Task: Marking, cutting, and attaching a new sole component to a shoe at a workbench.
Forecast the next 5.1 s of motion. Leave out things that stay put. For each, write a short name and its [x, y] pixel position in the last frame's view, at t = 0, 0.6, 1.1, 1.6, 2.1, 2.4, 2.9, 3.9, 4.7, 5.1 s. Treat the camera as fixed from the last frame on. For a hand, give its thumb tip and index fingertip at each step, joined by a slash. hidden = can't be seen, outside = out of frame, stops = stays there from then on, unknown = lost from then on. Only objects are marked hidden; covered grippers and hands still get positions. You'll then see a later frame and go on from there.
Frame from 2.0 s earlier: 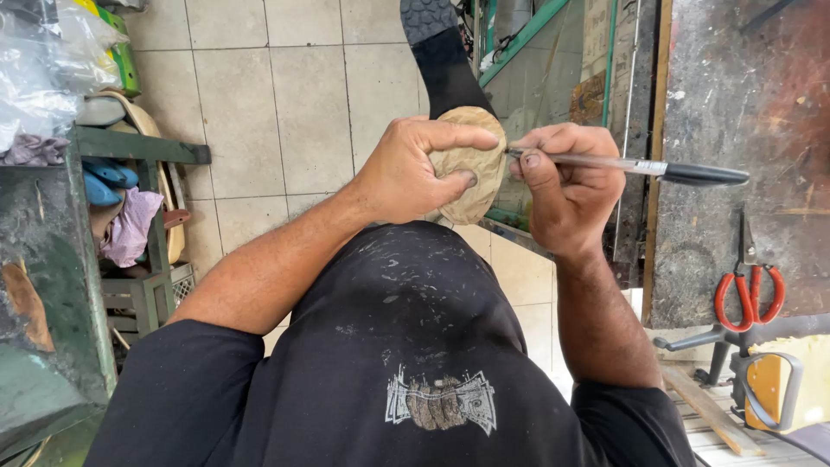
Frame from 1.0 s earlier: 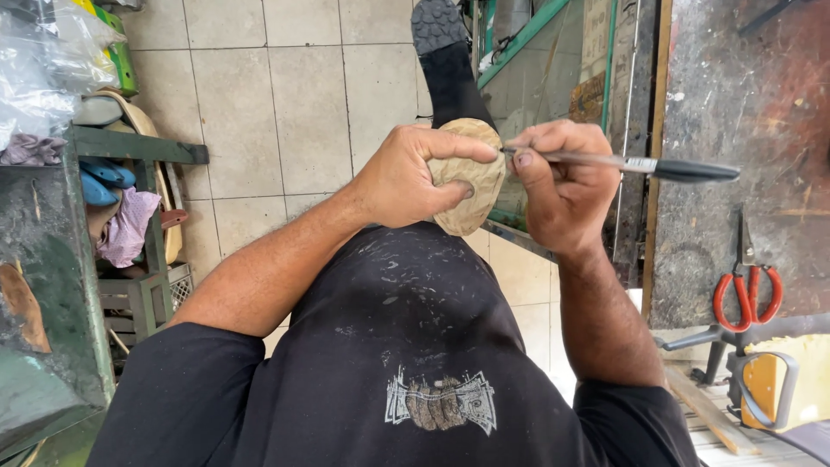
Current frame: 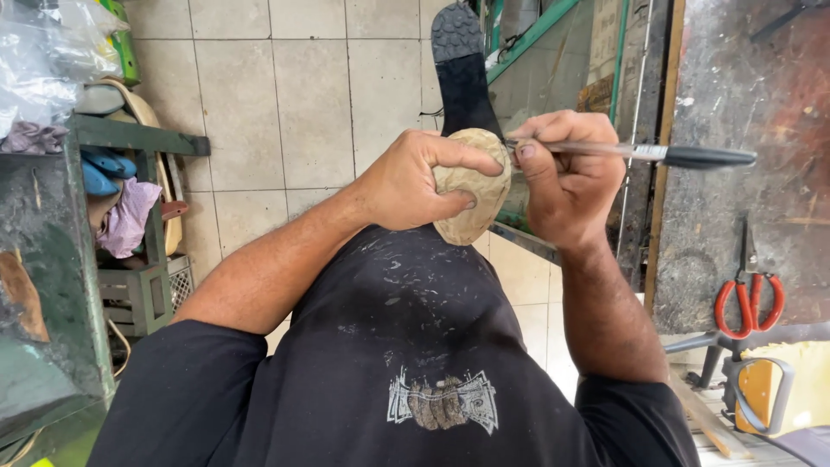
clear ballpoint pen with black cap: [630, 152] [628, 149] [625, 158] [614, 176] [621, 167] [618, 163] [551, 205] [536, 136] [545, 90] [577, 118]
tan paper sole template: [472, 184] [471, 183] [468, 169] [465, 159] [471, 182] [467, 187] [463, 147] [444, 136] [478, 167] [479, 171]
black shoe sole: [467, 109] [470, 109] [460, 94] [450, 85] [465, 109] [469, 113] [454, 98] [418, 86] [434, 211] [445, 224]
left hand: [471, 200]/[503, 164] [471, 199]/[504, 165] [471, 186]/[499, 146] [471, 172]/[494, 128] [468, 196]/[499, 162] [464, 200]/[494, 174] [476, 162]/[465, 65] [452, 144]/[396, 51] [454, 176]/[470, 145] [462, 187]/[462, 138]
right hand: [530, 134]/[547, 139] [530, 136]/[548, 139] [528, 146]/[546, 149] [522, 159]/[541, 159] [523, 151]/[544, 151] [520, 146]/[539, 149] [491, 155]/[495, 168] [474, 147]/[470, 151] [502, 136]/[512, 99] [502, 151]/[511, 139]

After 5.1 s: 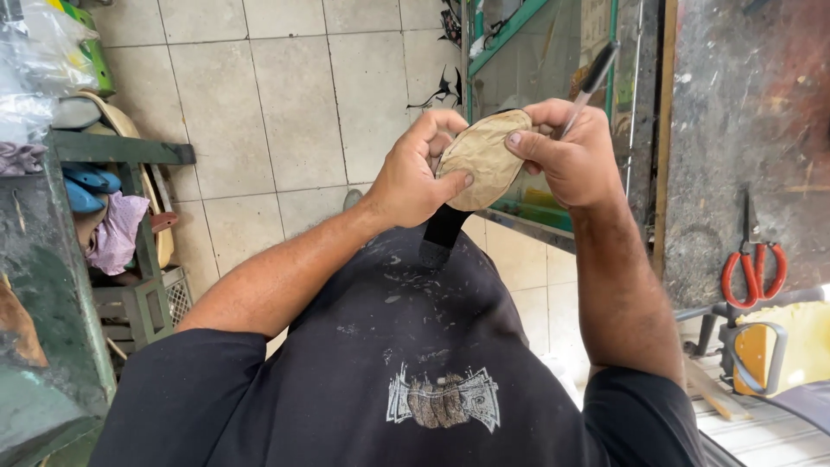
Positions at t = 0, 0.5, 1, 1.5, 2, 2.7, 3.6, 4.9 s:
clear ballpoint pen with black cap: [581, 99] [559, 100] [579, 99] [660, 177] [548, 192] [554, 191] [623, 144] [543, 105]
tan paper sole template: [484, 160] [479, 159] [487, 154] [493, 157] [477, 173] [471, 176] [490, 137] [438, 21]
black shoe sole: [453, 215] [449, 216] [452, 211] [439, 210] [429, 216] [428, 219] [437, 197] [454, 105]
left hand: [468, 177]/[466, 127] [452, 194]/[471, 169] [451, 189]/[477, 153] [434, 187]/[483, 156] [433, 191]/[496, 150] [432, 194]/[499, 159] [439, 172]/[489, 113] [442, 88]/[413, 23]
right hand: [506, 137]/[514, 124] [497, 136]/[501, 130] [510, 130]/[510, 126] [658, 181]/[589, 168] [490, 169]/[495, 175] [493, 179]/[491, 191] [547, 159]/[541, 164] [496, 68]/[503, 74]

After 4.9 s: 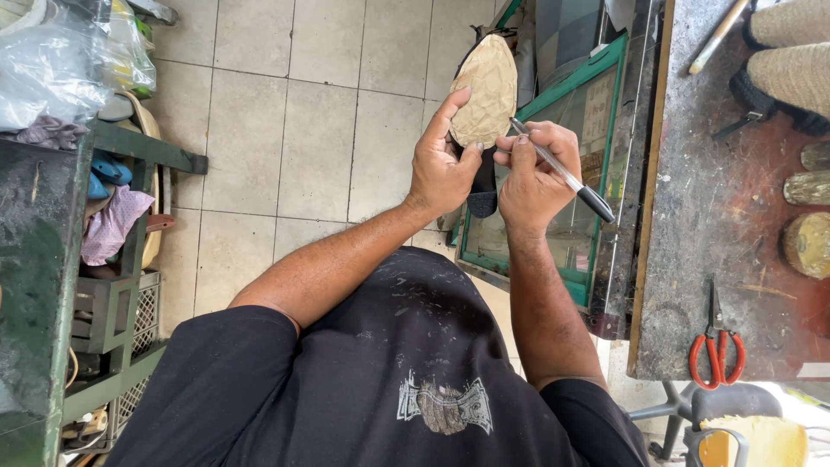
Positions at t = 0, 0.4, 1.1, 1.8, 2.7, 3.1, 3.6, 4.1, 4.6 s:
clear ballpoint pen with black cap: [562, 170] [552, 178] [555, 177] [549, 182] [549, 182] [555, 180] [544, 186] [536, 187] [520, 185]
black shoe sole: [485, 158] [484, 162] [484, 166] [485, 166] [484, 169] [483, 170] [482, 170] [479, 170] [465, 167]
right hand: [528, 135]/[533, 140] [510, 144]/[512, 152] [522, 142]/[520, 151] [514, 144]/[515, 155] [518, 149]/[514, 157] [521, 143]/[521, 153] [502, 149]/[506, 160] [498, 154]/[497, 162] [478, 158]/[477, 161]

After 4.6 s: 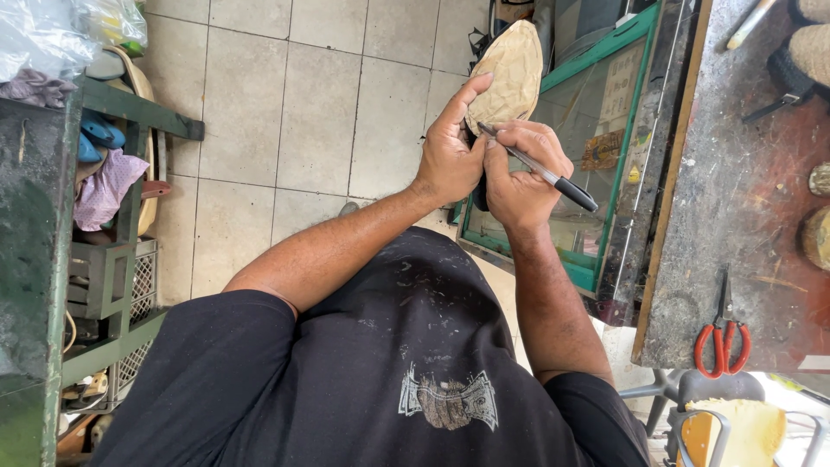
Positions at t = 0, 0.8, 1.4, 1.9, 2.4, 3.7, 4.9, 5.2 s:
clear ballpoint pen with black cap: [538, 167] [690, 183] [790, 251] [790, 251] [790, 251] hidden hidden hidden
tan paper sole template: [506, 78] [593, 122] [815, 168] [761, 152] outside [392, 80] [453, 88] [447, 92]
black shoe sole: [480, 145] [539, 183] [738, 192] [683, 167] [728, 159] stops
red-handled scissors: [722, 324] [722, 324] [722, 324] [732, 323] outside [412, 188] [463, 189] [461, 189]
left hand: [490, 131]/[489, 78] [545, 164]/[581, 109] [762, 177]/[815, 159] [745, 131]/[760, 137] [789, 179]/[829, 156] [399, 113]/[398, 87] [463, 122]/[460, 94] [458, 125]/[454, 94]
right hand: [497, 137]/[496, 140] [672, 186]/[687, 174] [764, 312]/[791, 303] [740, 353]/[729, 329] outside [400, 188]/[399, 169] [444, 190]/[443, 175] [440, 191]/[440, 180]

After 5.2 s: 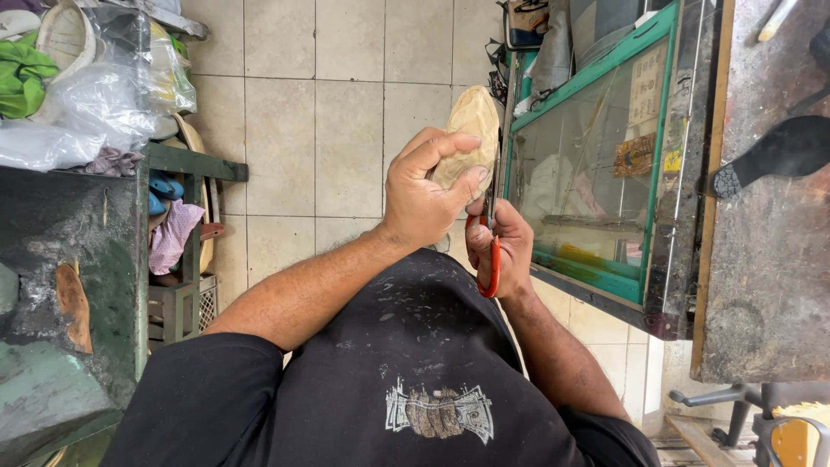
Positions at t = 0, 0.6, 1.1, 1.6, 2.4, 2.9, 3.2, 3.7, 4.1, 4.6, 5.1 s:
tan paper sole template: [468, 140] [465, 151] [463, 151] [463, 163] [460, 181] [461, 185] [459, 191] [455, 197] [452, 201] [447, 206] [443, 206]
red-handled scissors: [492, 221] [490, 221] [488, 224] [489, 227] [491, 232] [492, 233] [494, 235] [495, 239] [496, 242] [495, 246] [499, 252]
left hand: [482, 167]/[476, 142] [477, 180]/[473, 152] [475, 185]/[471, 152] [475, 197]/[471, 165] [462, 191]/[468, 169] [465, 199]/[467, 169] [468, 204]/[471, 172] [463, 211]/[472, 181] [455, 216]/[468, 184] [450, 223]/[466, 192] [443, 222]/[466, 191]
right hand: [472, 227]/[470, 214] [470, 229]/[472, 214] [465, 231]/[469, 220] [469, 235]/[472, 229] [465, 240]/[473, 228] [469, 238]/[474, 233] [472, 239]/[475, 230] [474, 242]/[475, 228] [476, 246]/[476, 229] [473, 252]/[471, 235] [476, 261]/[474, 243]

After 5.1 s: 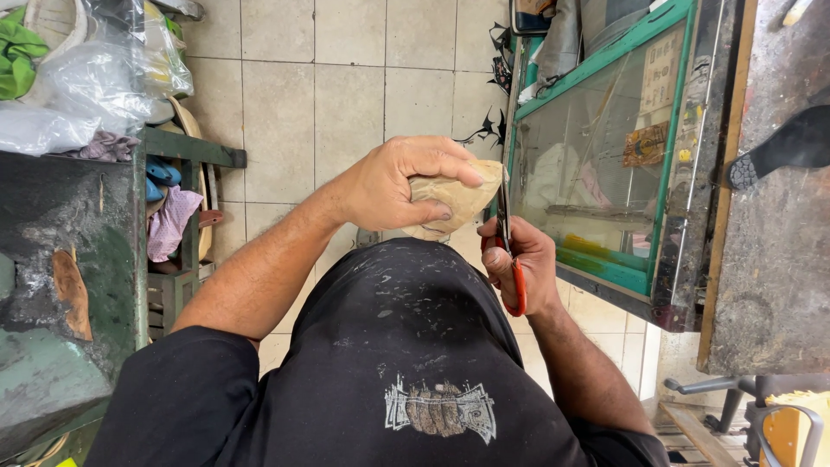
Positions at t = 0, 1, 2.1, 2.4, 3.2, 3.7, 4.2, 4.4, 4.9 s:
tan paper sole template: [454, 195] [442, 198] [455, 152] [441, 153] [458, 158] [459, 169] stops
red-handled scissors: [508, 243] [518, 249] [517, 246] [492, 244] [500, 248] [506, 255] stops
left hand: [453, 211]/[478, 179] [438, 213]/[481, 191] [428, 154]/[448, 89] [445, 154]/[412, 120] [462, 168]/[453, 151] [472, 187]/[461, 153] stops
right hand: [485, 251]/[482, 233] [493, 264]/[495, 244] [494, 249]/[492, 239] [467, 241]/[471, 236] [478, 248]/[482, 237] [485, 254]/[482, 235] [487, 259]/[483, 244] [487, 260]/[482, 246] [480, 264]/[485, 249]

